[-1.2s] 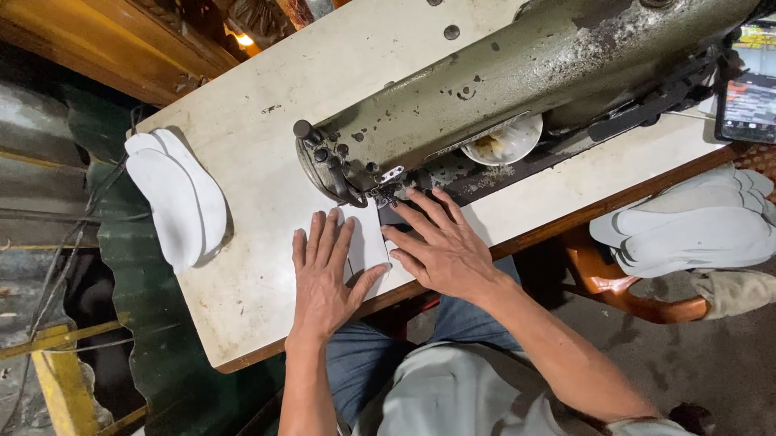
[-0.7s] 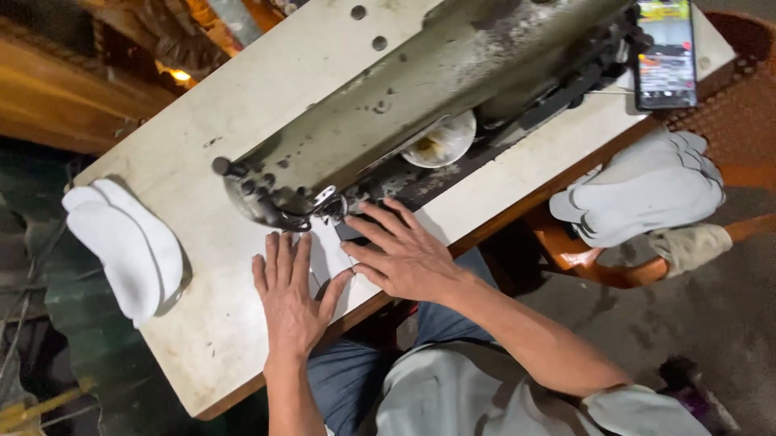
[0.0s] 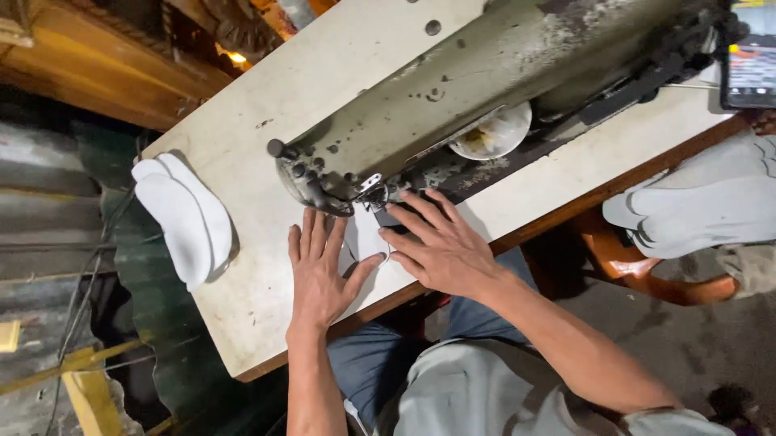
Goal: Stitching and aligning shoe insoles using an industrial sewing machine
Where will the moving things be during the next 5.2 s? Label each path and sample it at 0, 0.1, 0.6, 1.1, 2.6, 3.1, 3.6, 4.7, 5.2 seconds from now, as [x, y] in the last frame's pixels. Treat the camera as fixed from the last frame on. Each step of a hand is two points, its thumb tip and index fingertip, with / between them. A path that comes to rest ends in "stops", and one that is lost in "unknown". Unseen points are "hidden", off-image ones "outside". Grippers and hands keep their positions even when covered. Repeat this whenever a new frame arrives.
white shoe insole: [356, 233] [352, 228] [346, 222] [336, 206] [369, 259] [366, 261] [366, 259] [373, 258] [394, 278]
small translucent lubricant applicator: [500, 131] [500, 131] [500, 131] [500, 131] [502, 137] [409, 204] [401, 201] [505, 133] [496, 141]
left hand: [382, 261]/[344, 215] [381, 260]/[344, 212] [377, 252]/[341, 209] [372, 241]/[333, 197] [375, 273]/[358, 241] [371, 272]/[354, 240] [371, 272]/[354, 241] [382, 275]/[358, 239] [404, 293]/[377, 247]
right hand: [391, 254]/[380, 236] [391, 255]/[380, 236] [390, 255]/[380, 236] [392, 254]/[382, 233] [497, 153]/[521, 136] [415, 214]/[414, 195] [398, 206]/[398, 195] [502, 149]/[526, 120] [454, 282]/[415, 255]

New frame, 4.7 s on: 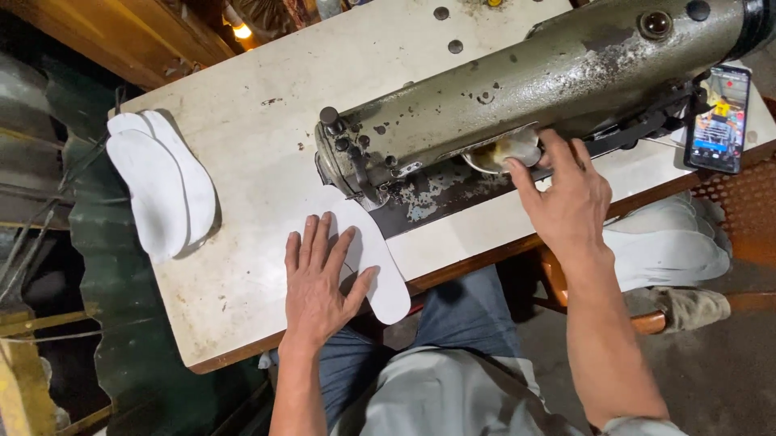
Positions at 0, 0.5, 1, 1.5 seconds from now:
white shoe insole: [369, 251] [392, 271] [380, 259] [386, 269]
left hand: [376, 269]/[355, 231] [401, 287]/[379, 239] [368, 260]/[380, 230] [388, 264]/[376, 228]
right hand: [512, 163]/[537, 140] [444, 284]/[414, 252] [404, 271]/[385, 260] [557, 181]/[547, 158]

